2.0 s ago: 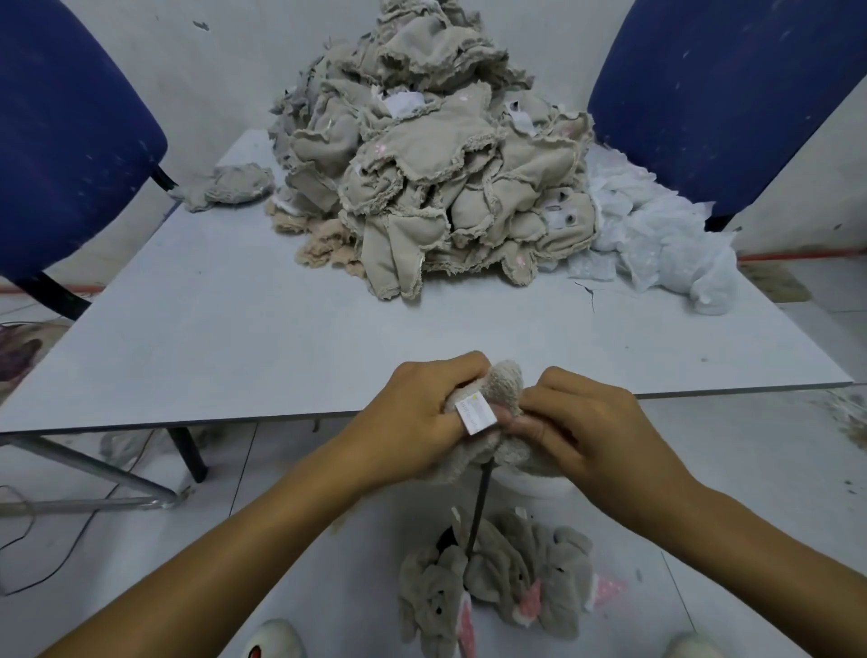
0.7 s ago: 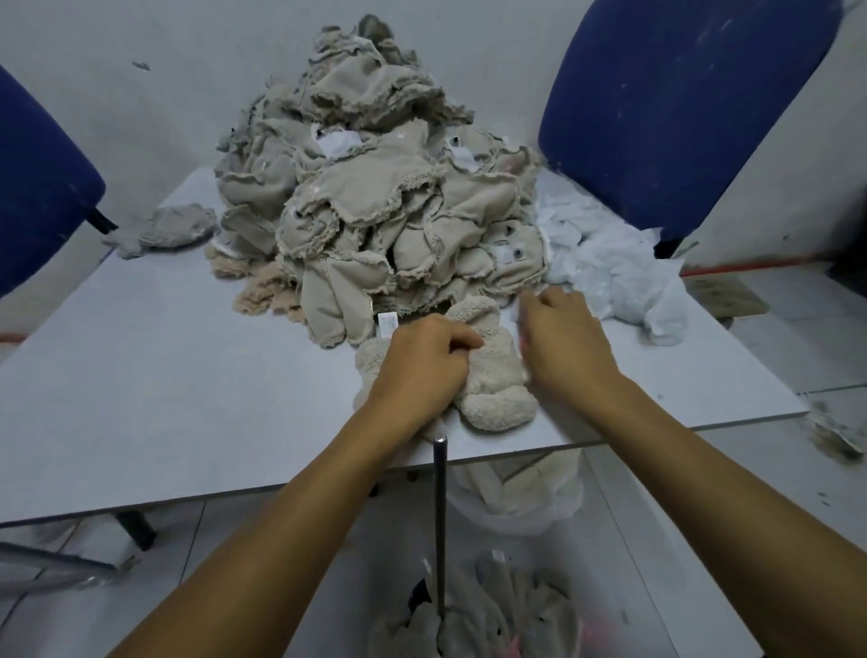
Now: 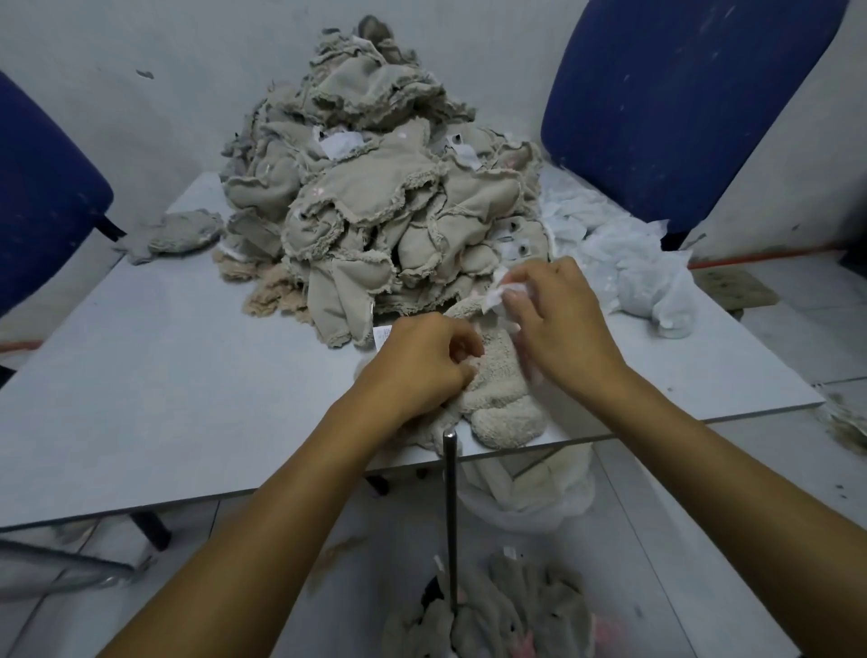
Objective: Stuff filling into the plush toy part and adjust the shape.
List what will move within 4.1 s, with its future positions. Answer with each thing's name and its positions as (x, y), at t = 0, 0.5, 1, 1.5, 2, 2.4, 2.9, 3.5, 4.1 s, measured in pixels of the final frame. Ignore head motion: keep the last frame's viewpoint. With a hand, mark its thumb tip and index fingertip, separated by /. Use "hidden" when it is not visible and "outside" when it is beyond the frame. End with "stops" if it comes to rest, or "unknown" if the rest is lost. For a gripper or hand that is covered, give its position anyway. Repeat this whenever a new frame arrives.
grey plush toy skin with pink hat: (477, 383) (458, 402) (455, 402) (458, 398) (453, 395) (425, 395) (419, 394) (423, 394) (426, 383)
small white filling pouch: (507, 298) (469, 310) (469, 320) (481, 312) (488, 330) (459, 359) (447, 374) (454, 367) hidden
left hand: (472, 367)/(483, 351) (458, 355)/(460, 333) (460, 343)/(457, 333) (460, 362)/(452, 363) (452, 350)/(448, 357) (441, 357)/(444, 336) (429, 348)/(432, 336) (428, 350)/(435, 337) (441, 338)/(428, 331)
right hand: (510, 283)/(501, 279) (459, 319)/(455, 282) (478, 331)/(464, 288) (477, 323)/(483, 280) (480, 338)/(491, 301) (451, 367)/(455, 341) (439, 381)/(436, 353) (436, 370)/(443, 348) (442, 367)/(438, 359)

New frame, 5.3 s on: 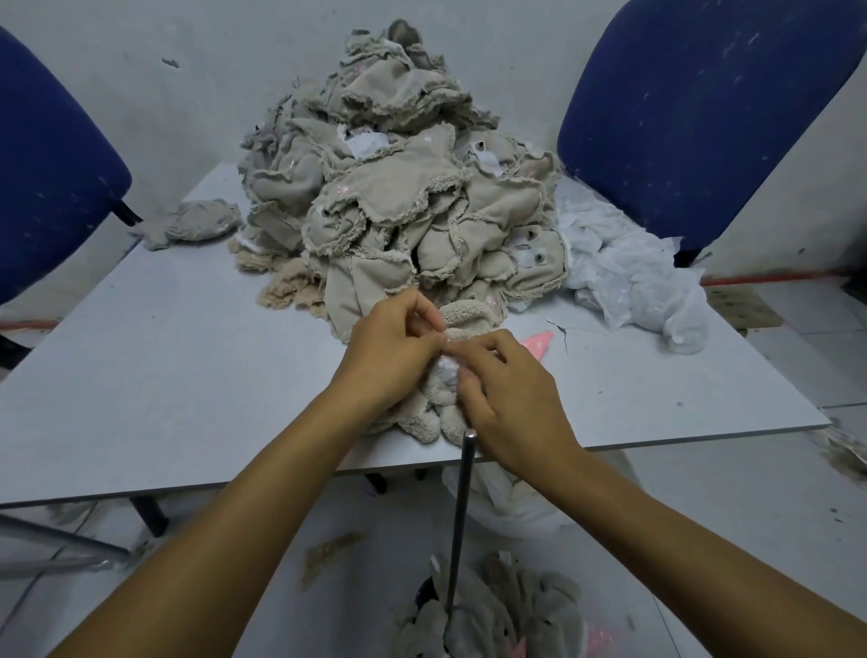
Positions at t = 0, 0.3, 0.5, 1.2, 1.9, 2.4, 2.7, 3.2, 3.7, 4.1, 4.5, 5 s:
grey plush toy skin with pink hat: (442, 383) (456, 396) (454, 402) (448, 392) (455, 391) (453, 396) (439, 365) (445, 377) (454, 378) (437, 381) (430, 382) (427, 374)
left hand: (448, 333)/(444, 327) (476, 357)/(471, 321) (459, 369)/(472, 321) (440, 347)/(452, 330) (450, 344)/(460, 334) (455, 372)/(472, 372) (425, 352)/(412, 320) (449, 354)/(447, 333) (453, 350)/(449, 341) (438, 343)/(419, 323) (439, 366)/(444, 320) (406, 344)/(416, 316)
right hand: (466, 364)/(444, 342) (471, 359)/(470, 310) (466, 365)/(455, 306) (456, 361)/(449, 322) (463, 339)/(441, 321) (458, 341)/(440, 320) (447, 369)/(455, 309) (465, 359)/(454, 327) (476, 359)/(467, 323) (455, 384)/(437, 347) (440, 372)/(450, 318) (436, 372)/(437, 324)

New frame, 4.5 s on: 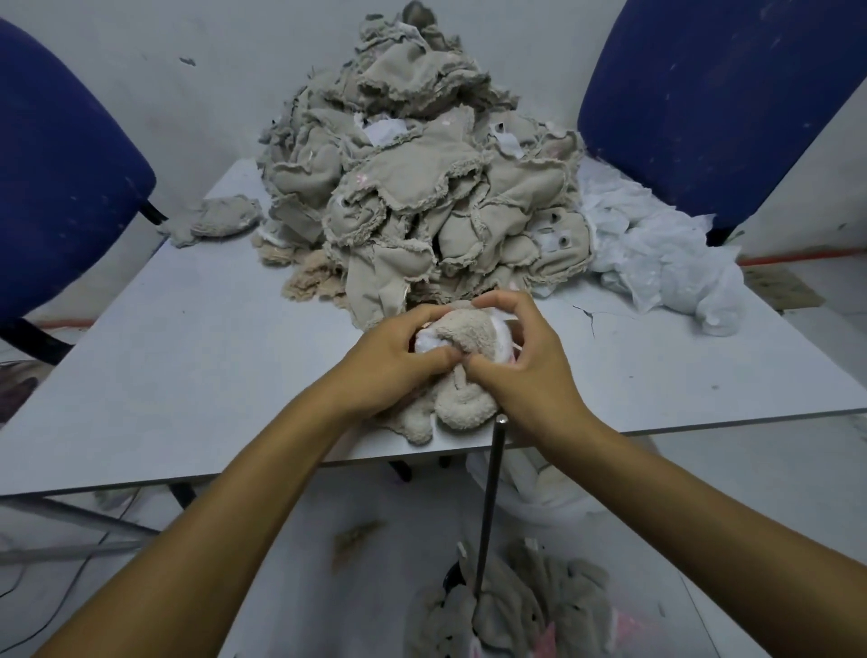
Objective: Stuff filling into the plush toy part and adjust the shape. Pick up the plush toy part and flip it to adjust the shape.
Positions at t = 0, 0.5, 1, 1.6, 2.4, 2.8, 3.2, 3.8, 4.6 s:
grey plush toy skin with pink hat: (455, 369) (452, 362) (447, 340) (458, 334) (474, 271) (506, 248) (492, 229) (477, 258) (472, 578)
left hand: (464, 353)/(468, 307) (430, 332)/(440, 303) (434, 317)/(432, 284) (446, 310)/(455, 273) (467, 243)/(453, 234) (470, 230)/(453, 230) (477, 180)/(456, 183) (459, 200)/(441, 210) (438, 283)/(453, 284)
right hand: (465, 359)/(475, 305) (461, 359)/(461, 311) (469, 338)/(466, 291) (480, 309)/(470, 239) (510, 261)/(519, 219) (540, 223)/(541, 193) (530, 245)/(540, 252) (560, 227)/(564, 251) (519, 324)/(505, 293)

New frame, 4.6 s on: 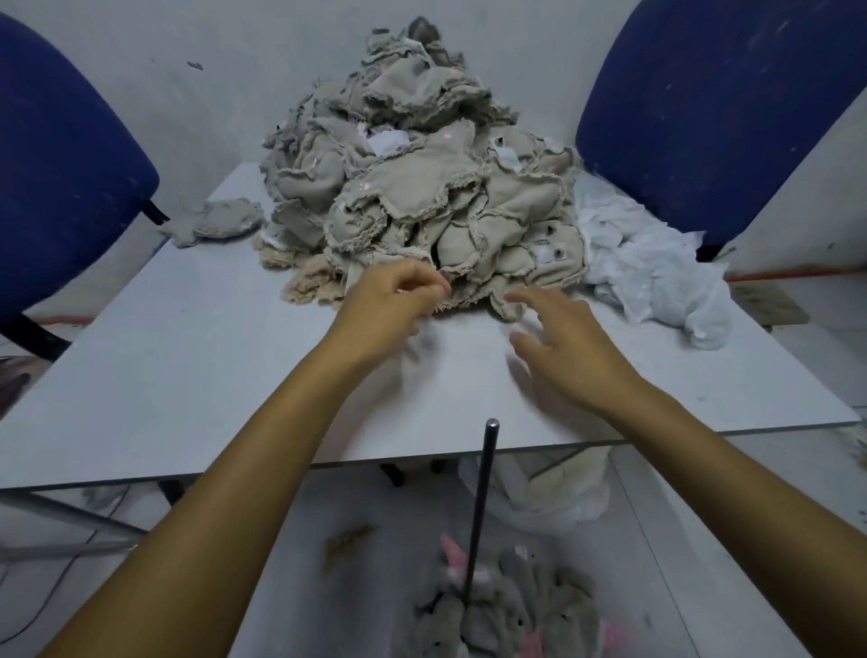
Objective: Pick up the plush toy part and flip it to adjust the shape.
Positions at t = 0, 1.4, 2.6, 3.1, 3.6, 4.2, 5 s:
inside-out grey plush toy skin: hidden (517, 315) (470, 319) (453, 339) (475, 358) (477, 352) (500, 399)
left hand: (436, 290)/(450, 292) (477, 348)/(478, 321) (460, 307)/(462, 279) (429, 272)/(417, 254) (480, 357)/(482, 323) (479, 378)/(480, 358) (476, 388)/(453, 396)
right hand: (514, 333)/(501, 302) (554, 277)/(547, 278) (515, 328)/(486, 260) (459, 368)/(472, 338) (480, 325)/(493, 359) (483, 355)/(462, 342) (498, 408)/(512, 390)

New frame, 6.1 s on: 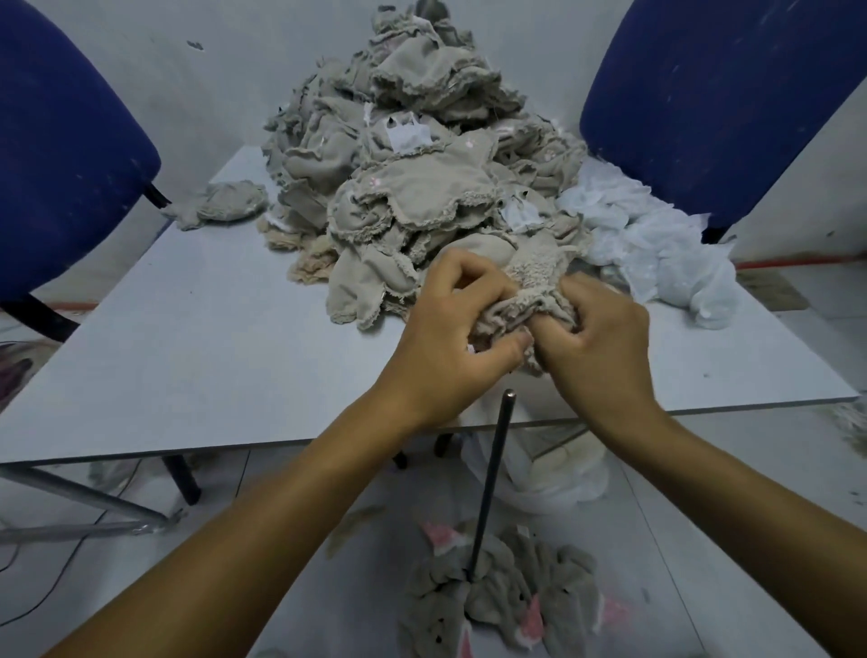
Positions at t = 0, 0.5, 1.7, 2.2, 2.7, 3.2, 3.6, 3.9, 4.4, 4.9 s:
inside-out grey plush toy skin: (528, 301) (503, 338) (510, 446) (501, 312) (489, 334) (524, 337) (507, 327) (525, 318) (508, 308) (520, 306)
left hand: (522, 332)/(514, 309) (504, 314)/(488, 323) (477, 497)/(468, 489) (499, 358)/(482, 337) (491, 303)/(476, 310) (541, 374)/(524, 330) (501, 317)/(496, 313) (555, 358)/(532, 327) (504, 310)/(503, 311) (526, 321)/(505, 329)
right hand: (538, 313)/(554, 332) (506, 332)/(523, 350) (505, 496)/(498, 487) (515, 357)/(519, 344) (495, 342)/(508, 336) (523, 316)/(522, 327) (506, 327)/(510, 322) (541, 317)/(540, 330) (504, 344)/(507, 332) (512, 332)/(532, 350)

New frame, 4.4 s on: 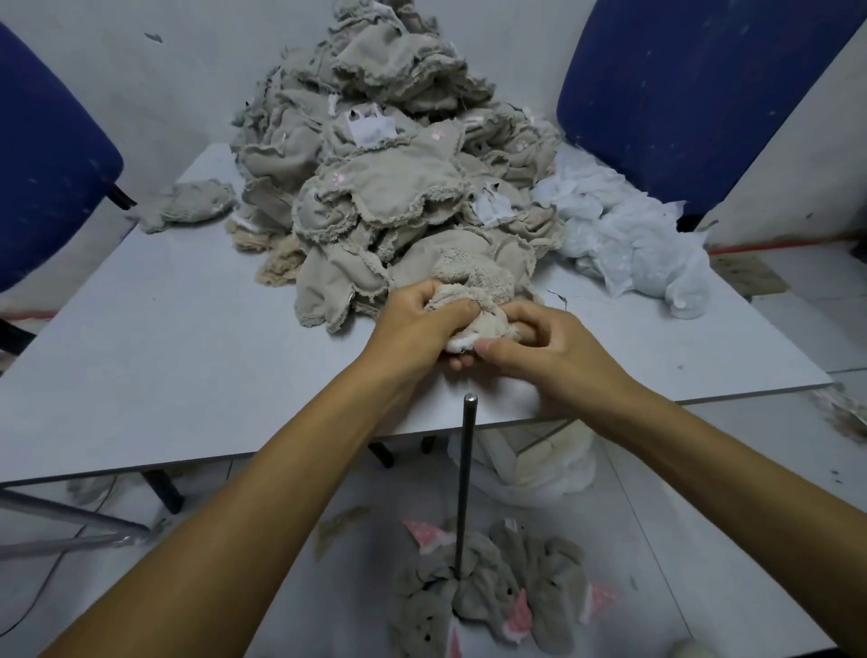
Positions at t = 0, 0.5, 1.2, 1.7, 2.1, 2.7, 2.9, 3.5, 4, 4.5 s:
inside-out grey plush toy skin: (477, 307) (488, 304) (492, 321) (480, 333) (475, 330) (486, 318) (474, 312) (480, 302) (469, 309) (469, 306)
left hand: (474, 308)/(472, 309) (494, 320)/(474, 329) (497, 343)/(485, 346) (488, 348)/(479, 333) (471, 320)/(461, 324) (501, 358)/(477, 334) (489, 336)/(461, 327) (465, 324)/(458, 321) (463, 337)/(452, 332) (446, 323)/(453, 331)
right hand: (472, 344)/(477, 331) (482, 331)/(503, 349) (510, 334)/(516, 346) (495, 334)/(504, 352) (483, 353)/(477, 351) (496, 331)/(508, 344) (482, 323)/(481, 340) (483, 341)/(491, 345) (473, 352)/(483, 361) (470, 324)/(484, 349)

